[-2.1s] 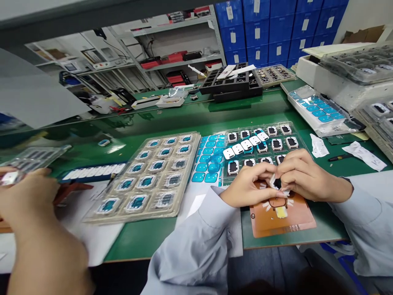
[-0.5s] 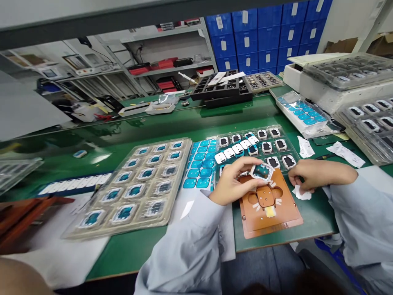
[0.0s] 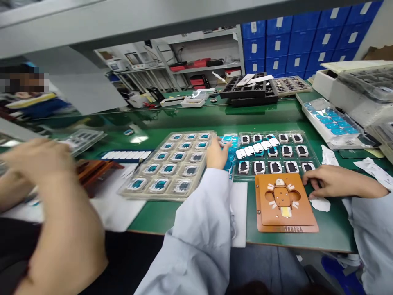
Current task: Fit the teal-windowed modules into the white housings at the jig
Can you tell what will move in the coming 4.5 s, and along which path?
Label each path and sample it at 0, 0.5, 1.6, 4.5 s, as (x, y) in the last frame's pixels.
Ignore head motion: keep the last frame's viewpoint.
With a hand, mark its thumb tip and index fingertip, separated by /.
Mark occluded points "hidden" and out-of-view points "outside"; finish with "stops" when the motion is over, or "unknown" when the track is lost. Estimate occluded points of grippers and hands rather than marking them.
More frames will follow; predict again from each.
left hand: (230, 144)/(224, 140) (230, 156)/(225, 152) (248, 152)/(242, 136) (217, 146)/(211, 139)
right hand: (311, 197)/(309, 191) (307, 192)/(307, 191) (292, 165)/(295, 169) (300, 163)/(304, 161)

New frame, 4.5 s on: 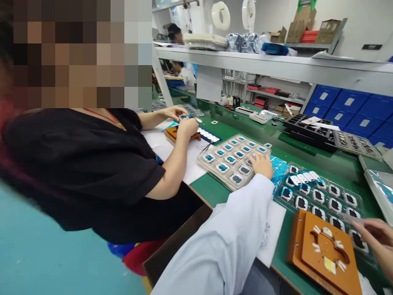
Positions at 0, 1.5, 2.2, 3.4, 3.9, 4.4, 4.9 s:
white housing with teal window: hidden (333, 202) (338, 202) (344, 220) (345, 223) (344, 220) (346, 228)
white cover piece with black slot: hidden (354, 222) (365, 225) (366, 224) (368, 224) (364, 221) (356, 228)
left hand: (269, 163)/(266, 155) (336, 218)/(328, 197) (336, 214)/(341, 204) (337, 232)/(327, 224) (339, 232)/(332, 229) (338, 233)/(327, 223) (340, 244)/(336, 237)
right hand: (354, 225)/(358, 226) (369, 223)/(367, 221) (384, 227)/(375, 227) (380, 215)/(378, 239) (382, 216)/(378, 238) (380, 218)/(374, 231) (375, 226)/(366, 229)

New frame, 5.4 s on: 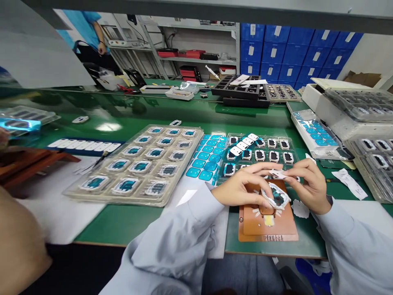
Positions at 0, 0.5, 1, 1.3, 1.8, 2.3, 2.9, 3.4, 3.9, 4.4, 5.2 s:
white housing with teal window: (276, 196) (276, 200) (270, 177) (272, 183) (272, 183) stops
white cover piece with black slot: (278, 174) (277, 181) (289, 163) (285, 181) (279, 186) stops
left hand: (272, 210)/(271, 204) (273, 211)/(273, 207) (273, 193)/(272, 165) (277, 198)/(277, 175) (276, 196)/(280, 174) (278, 201)/(275, 180) (278, 201)/(272, 181) (278, 201)/(274, 181) (278, 201)/(273, 181) (278, 199)/(274, 180) (279, 200)/(275, 178)
right hand: (286, 176)/(283, 175) (282, 185)/(281, 183) (290, 172)/(292, 165) (286, 188)/(290, 181) (281, 194)/(282, 184) (278, 194)/(277, 186) stops

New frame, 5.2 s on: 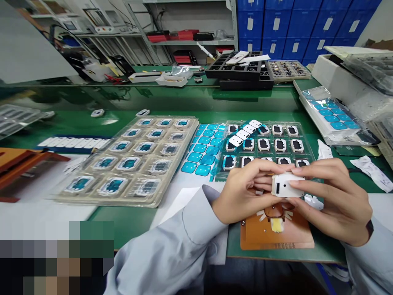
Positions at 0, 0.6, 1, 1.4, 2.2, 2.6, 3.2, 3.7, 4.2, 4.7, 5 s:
white housing with teal window: (283, 184) (283, 185) (283, 185) (283, 185) (283, 185) (284, 185) (287, 185) (287, 189) (298, 188) (290, 187) (290, 188)
white cover piece with black slot: (289, 185) (288, 185) (287, 185) (287, 185) (287, 185) (288, 185) (288, 188) (287, 191) (301, 189) (291, 190) (291, 191)
left hand: (291, 202)/(286, 175) (291, 203)/(285, 175) (289, 203)/(286, 176) (289, 203)/(285, 174) (288, 203)/(286, 173) (287, 204)/(287, 173) (282, 197)/(293, 183) (282, 197)/(296, 193) (285, 202)/(310, 197) (281, 195)/(294, 192) (280, 196)/(294, 193)
right hand: (292, 193)/(291, 187) (292, 192)/(290, 187) (292, 193)/(289, 188) (291, 192)/(289, 189) (290, 193)/(290, 189) (291, 193)/(290, 189) (302, 184)/(299, 177) (300, 187)/(299, 182) (294, 191)/(302, 188) (304, 187)/(299, 179) (304, 185)/(300, 180)

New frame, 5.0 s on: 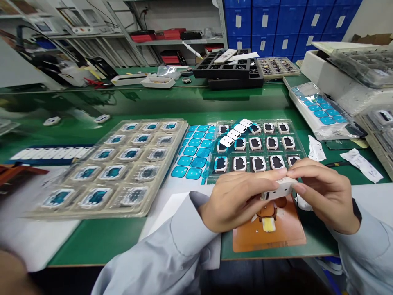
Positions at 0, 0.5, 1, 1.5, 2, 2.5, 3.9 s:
white housing with teal window: (278, 188) (278, 189) (277, 190) (275, 186) (277, 187) (281, 195) (283, 196)
left hand: (270, 196)/(281, 193) (270, 196)/(281, 193) (274, 200)/(281, 194) (274, 200)/(279, 193) (270, 201)/(279, 202) unknown
right hand: (292, 183)/(287, 178) (291, 184)/(285, 180) (290, 183)/(285, 180) (283, 194)/(283, 176) (288, 188)/(285, 175) (288, 196)/(291, 182) (289, 196)/(289, 186)

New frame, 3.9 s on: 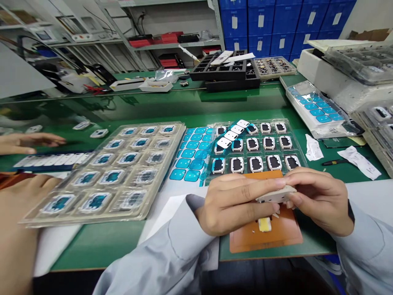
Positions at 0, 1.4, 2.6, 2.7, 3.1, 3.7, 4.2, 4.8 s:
white housing with teal window: (276, 196) (278, 198) (279, 199) (279, 199) (279, 199) (278, 199) (280, 200) (283, 201)
white cover piece with black slot: (276, 195) (278, 198) (279, 199) (279, 199) (279, 199) (279, 199) (280, 200) (283, 200)
left hand: (270, 213)/(278, 207) (272, 214)/(280, 209) (272, 215)/(281, 211) (271, 215)/(281, 210) (272, 215)/(281, 211) (273, 215)/(281, 210) (273, 217)/(282, 209) (275, 219)/(282, 212)
right hand: (283, 196)/(282, 186) (284, 196)/(284, 188) (285, 197)/(283, 190) (285, 197)/(284, 190) (286, 196)/(284, 189) (285, 196)/(284, 191) (284, 197)/(284, 192) (279, 201)/(290, 197)

